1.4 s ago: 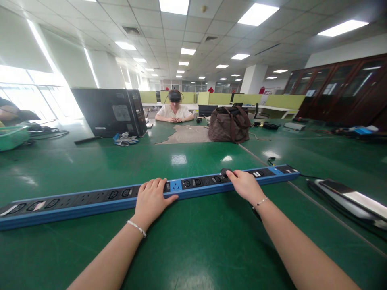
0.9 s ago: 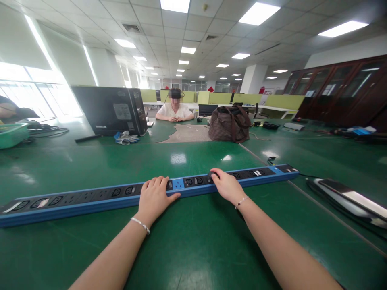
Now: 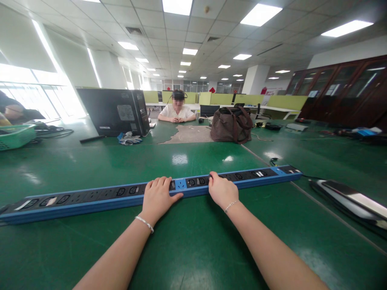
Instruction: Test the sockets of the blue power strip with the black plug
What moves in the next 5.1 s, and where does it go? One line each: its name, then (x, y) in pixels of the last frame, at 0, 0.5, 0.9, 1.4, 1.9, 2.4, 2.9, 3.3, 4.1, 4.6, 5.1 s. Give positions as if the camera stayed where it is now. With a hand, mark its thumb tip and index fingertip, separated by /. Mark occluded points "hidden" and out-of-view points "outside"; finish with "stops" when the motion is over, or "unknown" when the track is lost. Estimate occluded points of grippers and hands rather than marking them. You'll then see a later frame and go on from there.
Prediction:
black plug with cable: (212, 177) (211, 177) (213, 177) (213, 177) (223, 161) (187, 182) (179, 182) stops
right hand: (211, 178)/(211, 175) (212, 178)/(210, 175) (210, 178)/(212, 174) (211, 178)/(210, 174) (221, 163)/(219, 157) (189, 176)/(186, 175) (181, 178)/(178, 176) (179, 180)/(178, 180) (177, 184)/(176, 179) (179, 185)/(178, 178) (177, 184)/(179, 181)

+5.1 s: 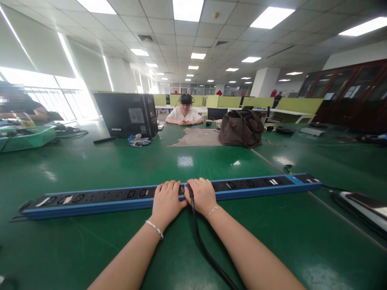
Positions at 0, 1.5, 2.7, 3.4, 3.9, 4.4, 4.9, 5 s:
black plug with cable: (189, 190) (195, 182) (194, 186) (193, 188) (193, 186) (192, 185) (191, 185) (190, 168)
left hand: (185, 195)/(182, 184) (184, 201)/(179, 184) (174, 190)/(178, 186) (192, 181)/(186, 181) (196, 187)/(190, 185) (197, 186)/(191, 185) (196, 181)/(187, 182) (195, 169)/(187, 173)
right hand: (187, 189)/(189, 186) (191, 183)/(190, 176) (194, 190)/(193, 183) (201, 199)/(194, 184) (207, 190)/(203, 182) (204, 187)/(201, 182) stops

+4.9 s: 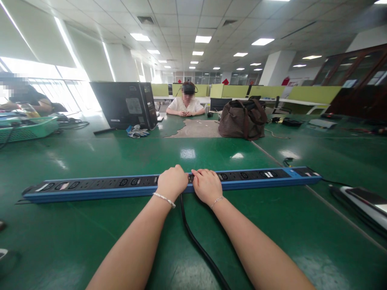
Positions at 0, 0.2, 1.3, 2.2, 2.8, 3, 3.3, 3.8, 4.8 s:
black plug with cable: (182, 175) (180, 159) (144, 175) (145, 177) stops
left hand: (186, 171)/(178, 172) (184, 159)/(177, 163) (145, 174)/(141, 176) (148, 177)/(143, 178) (149, 178)/(144, 178) stops

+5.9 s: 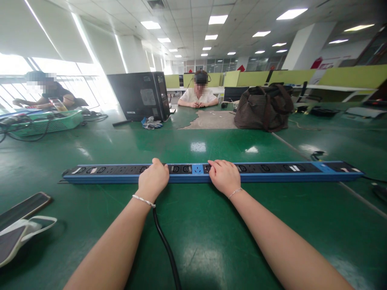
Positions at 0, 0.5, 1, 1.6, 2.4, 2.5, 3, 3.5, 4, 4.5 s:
black plug with cable: (163, 167) (156, 152) (136, 153) (115, 159) (108, 166) stops
left hand: (166, 165)/(159, 167) (157, 151)/(147, 154) (139, 150)/(131, 155) (116, 157)/(109, 162) (110, 162)/(104, 167) (111, 162)/(104, 166) (111, 164)/(103, 167) (113, 165)/(105, 167) stops

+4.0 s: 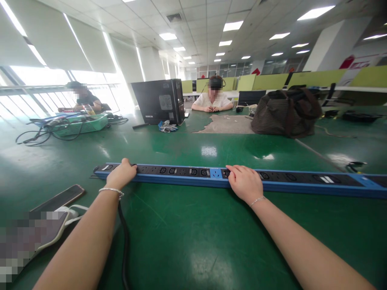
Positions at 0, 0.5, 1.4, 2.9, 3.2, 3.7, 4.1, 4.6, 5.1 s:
black plug with cable: (134, 167) (132, 167) (132, 167) (132, 167) (131, 158) (156, 160) (178, 168) (181, 167) (182, 166)
left hand: (136, 165)/(129, 166) (136, 166)/(130, 167) (136, 164)/(129, 168) (135, 163)/(127, 167) (131, 155)/(123, 159) (156, 158)/(153, 165) (179, 166)/(176, 171) (183, 166)/(176, 167) (183, 164)/(177, 165)

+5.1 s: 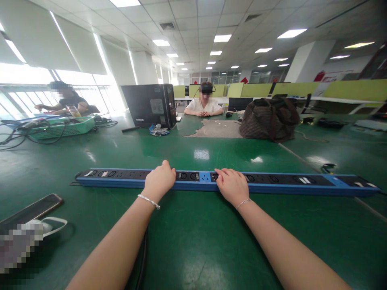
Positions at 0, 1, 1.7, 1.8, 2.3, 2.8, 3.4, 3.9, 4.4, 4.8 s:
black plug with cable: (172, 171) (173, 173) (172, 174) (173, 174) (151, 154) (169, 172) (172, 174) stops
left hand: (172, 169)/(167, 170) (175, 172)/(169, 173) (175, 171)/(167, 178) (175, 171)/(167, 178) (151, 150)/(145, 162) (170, 169)/(163, 180) (175, 171)/(168, 178) stops

